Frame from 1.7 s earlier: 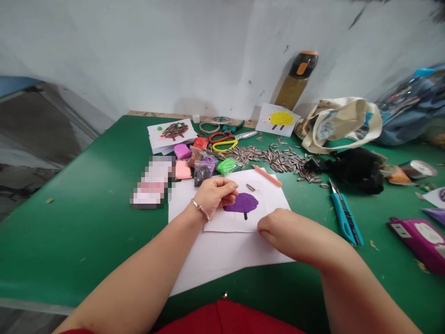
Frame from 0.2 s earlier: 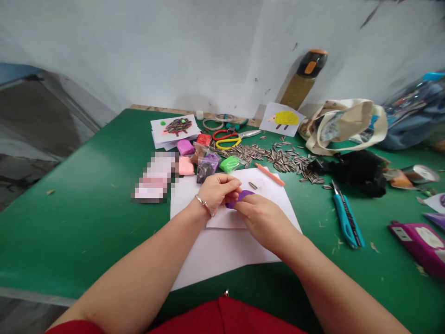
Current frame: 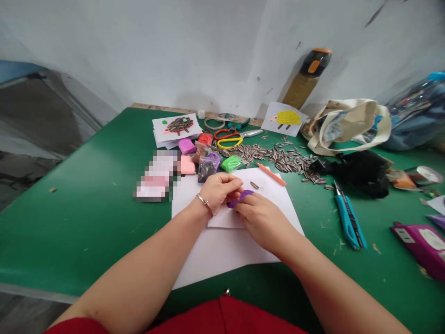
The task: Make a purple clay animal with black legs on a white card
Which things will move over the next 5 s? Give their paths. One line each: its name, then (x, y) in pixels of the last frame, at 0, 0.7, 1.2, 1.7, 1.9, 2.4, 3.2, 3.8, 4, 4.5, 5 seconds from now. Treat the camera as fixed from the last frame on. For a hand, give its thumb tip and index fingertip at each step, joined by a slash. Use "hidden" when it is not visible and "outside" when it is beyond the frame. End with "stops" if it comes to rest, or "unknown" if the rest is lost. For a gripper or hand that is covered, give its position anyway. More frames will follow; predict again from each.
left hand: (247, 182)/(242, 185) (248, 181)/(242, 185) (247, 182)/(241, 185) (239, 200)/(238, 205) (236, 200)/(235, 205) (236, 204)/(234, 208) (237, 204)/(235, 207) (237, 201)/(234, 205) (237, 200)/(233, 204) (237, 200)/(234, 204) (243, 186)/(239, 199)
right hand: (241, 211)/(235, 215) (250, 214)/(249, 225) (248, 217)/(247, 228) (250, 224)/(246, 229) (252, 230)/(240, 227) (250, 237)/(235, 222) (250, 243)/(235, 225) (253, 236)/(236, 216) (253, 235)/(237, 217) (253, 234)/(235, 213) (245, 208)/(237, 203)

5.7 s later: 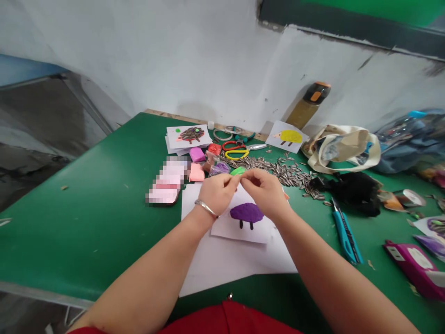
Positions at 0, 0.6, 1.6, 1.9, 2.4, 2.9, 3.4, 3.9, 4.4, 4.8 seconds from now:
plastic bag of black clay: hidden hidden hidden hidden hidden hidden (216, 176) (221, 178) (222, 178) (226, 183)
left hand: (239, 176)/(236, 192) (226, 170)/(228, 168) (231, 174)/(232, 176) (232, 174)/(233, 176) (233, 175)/(234, 177) (229, 172)/(230, 174) (222, 178)/(219, 164) (218, 181)/(220, 160) (221, 182)/(224, 162) (224, 185)/(229, 180)
right hand: (245, 182)/(241, 185) (243, 181)/(239, 179) (259, 179)/(257, 187) (255, 182)/(252, 185) (258, 177)/(254, 190) (256, 180)/(255, 190) (254, 183)/(250, 187) (229, 168)/(226, 173) (228, 174)/(227, 177) (239, 180)/(235, 178)

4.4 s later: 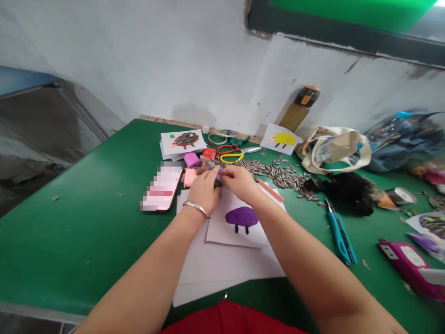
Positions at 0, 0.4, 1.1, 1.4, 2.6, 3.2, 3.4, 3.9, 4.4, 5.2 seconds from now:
plastic bag of black clay: (218, 183) (222, 188) (231, 189) (234, 187) (236, 188) (238, 189) (236, 191) (231, 187) (234, 190) (240, 192)
left hand: (216, 187)/(220, 167) (220, 189)/(225, 184) (226, 188)/(234, 183) (238, 191)/(236, 187) (236, 194)/(235, 198) (240, 198)/(237, 198) (235, 197)/(236, 198) (228, 190)/(228, 193) (232, 193)/(234, 195) (239, 193)/(241, 196)
right hand: (223, 179)/(223, 182) (234, 184)/(230, 183) (236, 190)/(239, 195) (236, 186)/(239, 193) (241, 196)/(242, 200) (239, 193)/(243, 201) (238, 194)/(241, 201) (240, 189)/(239, 193) (238, 190)/(235, 193) (241, 189)/(243, 193)

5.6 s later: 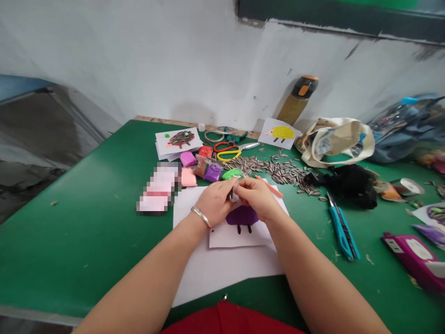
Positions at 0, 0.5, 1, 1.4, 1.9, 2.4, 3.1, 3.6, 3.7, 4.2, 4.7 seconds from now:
plastic bag of black clay: (234, 195) (235, 201) (235, 202) (235, 201) (235, 203) (229, 196) (222, 188) stops
left hand: (237, 198)/(240, 179) (235, 196)/(243, 183) (234, 194)/(241, 182) (232, 193)/(241, 180) (231, 194)/(241, 179) (231, 205)/(235, 181) (234, 239)/(239, 226) (241, 244)/(243, 228) (241, 244)/(243, 228) (241, 243)/(243, 228) (236, 241)/(239, 227)
right hand: (234, 189)/(239, 193) (233, 192)/(235, 190) (231, 186)/(234, 188) (234, 188)/(234, 187) (232, 185)/(234, 186) (251, 201)/(247, 199) (261, 236)/(251, 224) (255, 239)/(248, 229) (255, 239)/(249, 228) (254, 239)/(247, 229) (246, 244)/(241, 226)

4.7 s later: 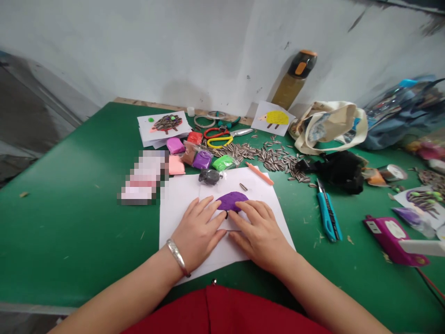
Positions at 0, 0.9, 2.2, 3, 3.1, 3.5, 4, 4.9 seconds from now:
striped sunflower seed: (243, 186) (243, 186) (231, 212) stops
right hand: (233, 231)/(229, 214) (237, 226)/(232, 211) (239, 215)/(238, 220) (240, 215)/(243, 224) (240, 216)/(242, 224) (234, 217)/(237, 227) (235, 218)/(238, 228) (237, 215)/(240, 225)

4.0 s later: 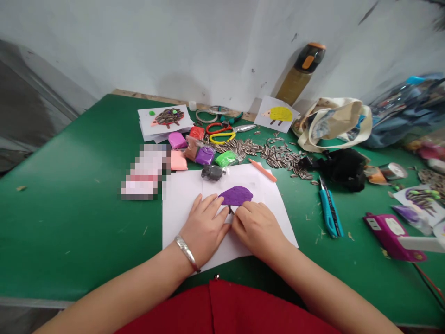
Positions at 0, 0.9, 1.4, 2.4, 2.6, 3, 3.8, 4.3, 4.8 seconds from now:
striped sunflower seed: (232, 212) (233, 209) (232, 210) (248, 209) (245, 211) (243, 212) (243, 212) (249, 204) (238, 216)
left hand: (228, 221)/(229, 210) (228, 221)/(230, 209) (227, 221)/(230, 210) (228, 223)/(230, 208) (231, 225)/(234, 209) (237, 228)/(239, 210) (236, 227)/(239, 209) (230, 222)/(234, 204) (230, 220)/(232, 205)
right hand: (238, 214)/(240, 224) (240, 211)/(243, 221) (237, 213)/(240, 222) (254, 211)/(258, 222) (251, 215)/(255, 226) (249, 215)/(251, 224) (248, 215)/(251, 226) (253, 206)/(257, 217) (245, 217)/(247, 225)

